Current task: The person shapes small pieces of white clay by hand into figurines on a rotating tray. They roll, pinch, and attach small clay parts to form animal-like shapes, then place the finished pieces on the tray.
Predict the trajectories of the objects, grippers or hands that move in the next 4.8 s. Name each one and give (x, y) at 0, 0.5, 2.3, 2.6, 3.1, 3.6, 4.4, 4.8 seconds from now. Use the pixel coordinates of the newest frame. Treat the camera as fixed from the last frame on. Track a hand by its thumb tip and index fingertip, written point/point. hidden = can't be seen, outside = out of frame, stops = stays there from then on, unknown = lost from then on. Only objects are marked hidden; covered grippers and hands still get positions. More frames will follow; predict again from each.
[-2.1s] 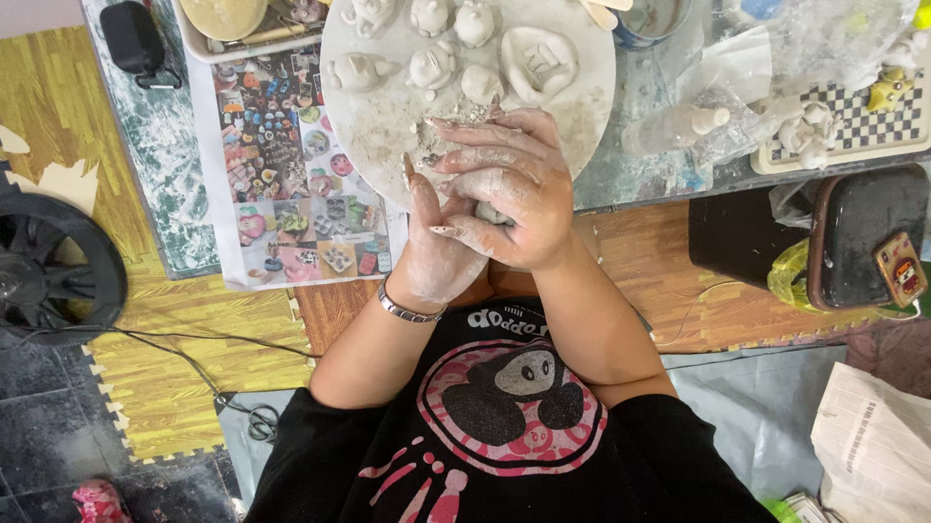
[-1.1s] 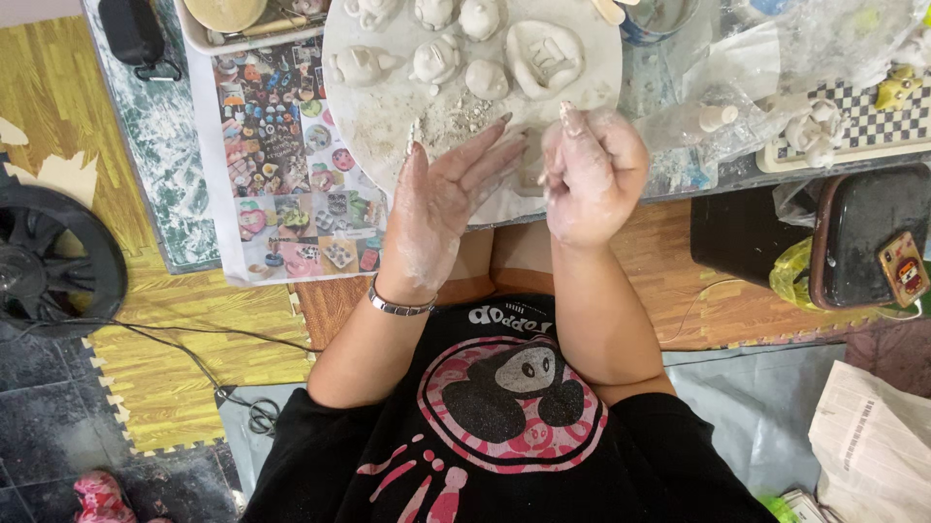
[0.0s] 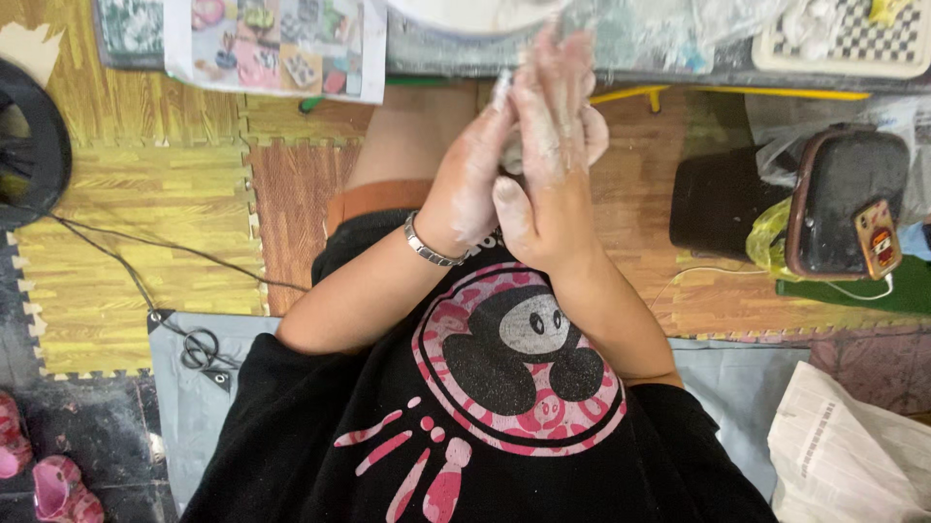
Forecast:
gray clay lump: (514, 154) hidden hidden hidden outside outside outside outside
left hand: (502, 94)/(557, 69) (532, 154)/(547, 183) (562, 22)/outside (569, 11)/outside outside outside outside outside
right hand: (503, 185)/(527, 81) (512, 228)/(581, 120) outside outside outside outside outside outside

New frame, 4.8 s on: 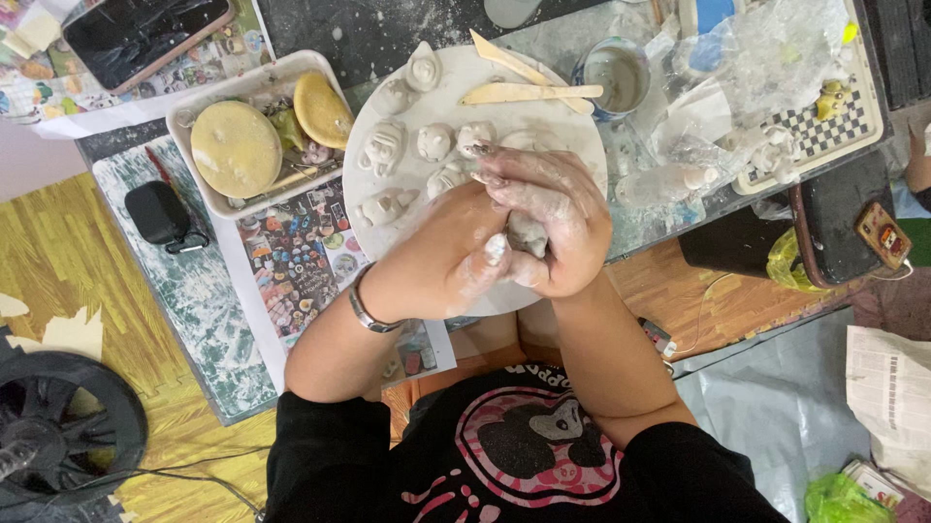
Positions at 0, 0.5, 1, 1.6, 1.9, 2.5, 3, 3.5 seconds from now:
gray clay lump: (527, 232) (508, 224) (489, 215) (474, 234) (465, 245) (483, 222) (559, 207) (452, 197)
left hand: (493, 246)/(527, 225) (518, 206)/(500, 143) (404, 231)/(489, 99) (589, 329)/(571, 163) (442, 319)/(486, 91) (447, 165)/(449, 82) (588, 217)/(584, 137) (483, 176)/(465, 168)
right hand: (487, 253)/(500, 184) (571, 183)/(545, 186) (503, 230)/(504, 204) (668, 211)/(677, 69) (477, 344)/(527, 159) (489, 273)/(550, 134) (662, 221)/(743, 84) (544, 185)/(508, 148)

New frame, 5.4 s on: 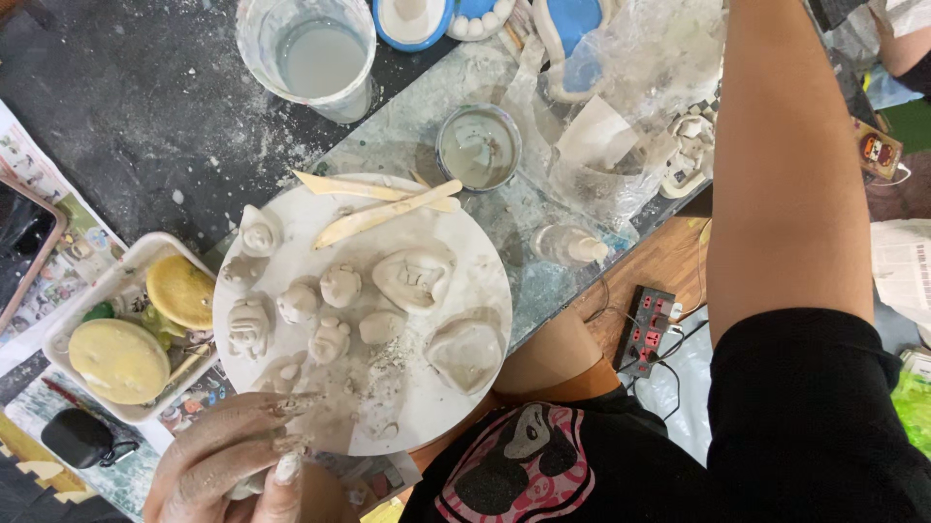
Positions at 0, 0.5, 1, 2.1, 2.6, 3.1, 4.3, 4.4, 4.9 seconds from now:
gray clay lump: (247, 482) (237, 470) (341, 407) hidden hidden hidden (390, 434) (392, 437) (393, 442)
left hand: (294, 437)/(268, 437) (272, 435)/(263, 427) (375, 396)/(349, 354) (462, 398)/(405, 353) (452, 401)/(407, 370) (449, 396)/(403, 372) (452, 411)/(387, 371) (458, 414)/(388, 373) (477, 480)/(454, 434)

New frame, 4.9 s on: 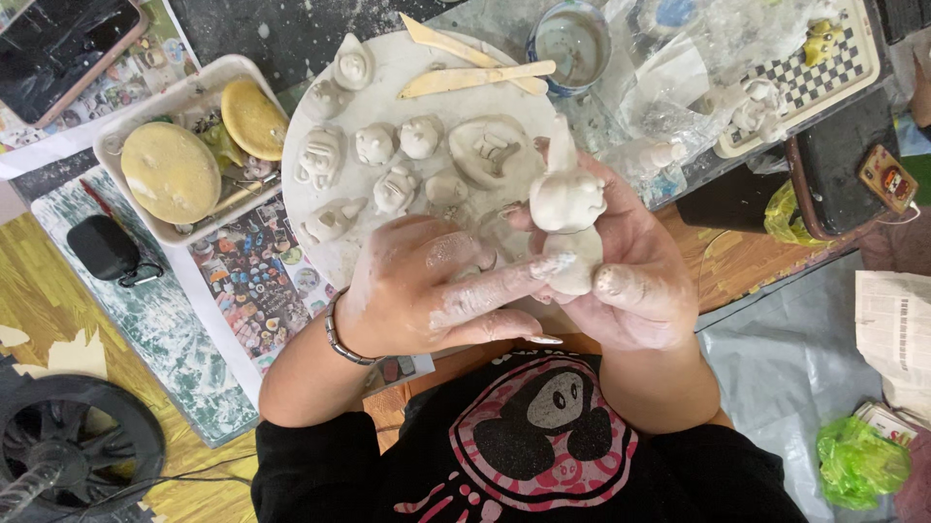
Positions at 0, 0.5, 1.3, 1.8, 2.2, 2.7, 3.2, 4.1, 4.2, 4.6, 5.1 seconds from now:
gray clay lump: (468, 272) (459, 280) (463, 289) (460, 290) (447, 277) (414, 248) (397, 253) (375, 259) stops
white spiky-haired clay figurine: (567, 214) (567, 229) (589, 250) (579, 260) (582, 205) (614, 193) (607, 208) (515, 249) (510, 248) (447, 236) (435, 211)
left hand: (535, 338)/(549, 265) (531, 323)/(551, 268) (522, 318)/(551, 299) (522, 326)/(537, 280) (507, 303)/(478, 167) (455, 223)/(382, 162) (462, 274)/(413, 210) (496, 271)/(501, 218) (485, 270)/(492, 220) (433, 253)/(432, 217) (424, 247)/(406, 207)
right hand: (604, 282)/(563, 158) (570, 313)/(590, 178) (559, 329)/(633, 186) (564, 327)/(604, 183) (576, 271)/(610, 150) (609, 252)/(632, 159) (604, 255)/(626, 177) (524, 296)/(540, 196) (520, 299)/(545, 189) (608, 202)/(706, 130) (624, 187)/(692, 120)

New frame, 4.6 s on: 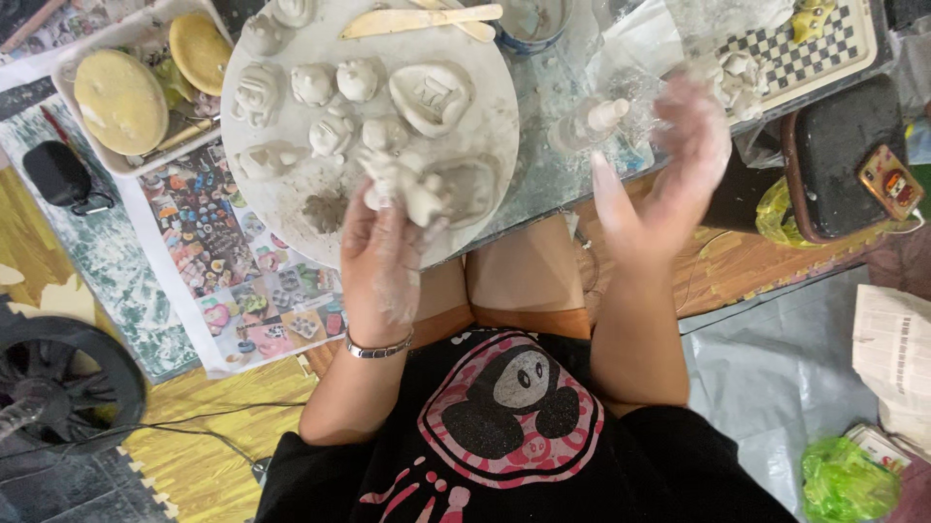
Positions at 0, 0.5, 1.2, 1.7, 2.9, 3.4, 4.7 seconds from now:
white spiky-haired clay figurine: (403, 185) (391, 156) (406, 159) (436, 149) (440, 142) (448, 144) (434, 151)
small clear spray bottle: (589, 123) (607, 132) (561, 228) (481, 231) (463, 244) (441, 246) (543, 135)
left hand: (386, 201)/(390, 164) (375, 193)/(362, 151) (378, 185)/(381, 143) (394, 159)/(409, 122) (392, 157)/(407, 119) (395, 153)/(422, 118) (386, 160)/(404, 124)
right hand: (575, 162)/(680, 85) (594, 147)/(673, 82) (554, 263)/(621, 106) (468, 235)/(484, 187) (462, 248)/(474, 197) (449, 248)/(453, 197) (587, 162)/(648, 134)

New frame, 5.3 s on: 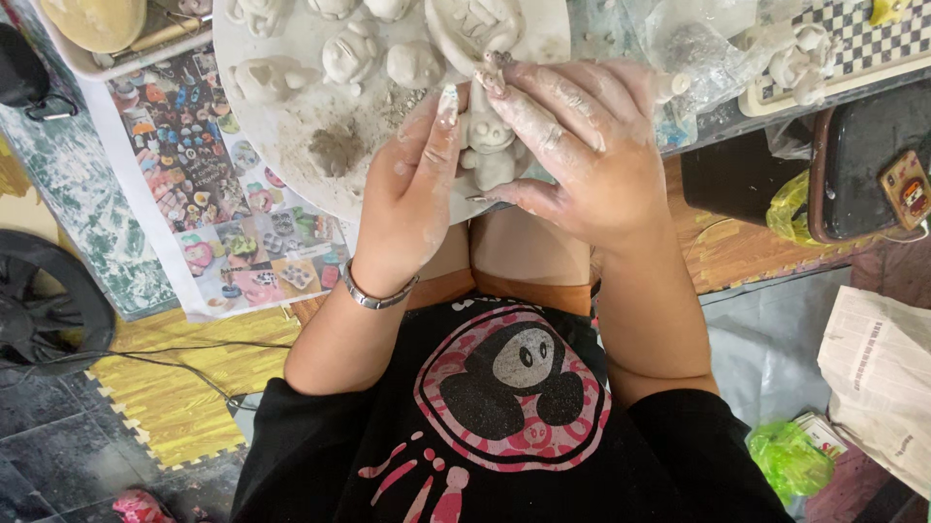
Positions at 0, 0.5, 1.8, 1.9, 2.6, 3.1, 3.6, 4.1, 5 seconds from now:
white spiky-haired clay figurine: (492, 138) (495, 143) (445, 122) (440, 120) (445, 117) (449, 105) (450, 106) (451, 107) (443, 104)
small clear spray bottle: (662, 89) (662, 89) (639, 101) (644, 96) (554, 258) (514, 211) (509, 205) (510, 201) (661, 97)
left hand: (449, 117)/(474, 89) (462, 130)/(468, 98) (374, 135)/(420, 80) (374, 137)/(415, 84) (406, 135)/(425, 79) (397, 124)/(413, 72) (393, 126)/(412, 74) (398, 124)/(416, 72) (390, 121)/(404, 70)
right hand: (491, 201)/(497, 95) (492, 207)/(504, 93) (585, 97)/(666, 47) (596, 97)/(676, 50) (555, 266)/(572, 136) (499, 199)/(519, 162) (494, 191)/(519, 147) (493, 194)/(520, 146) (631, 76)/(712, 31)

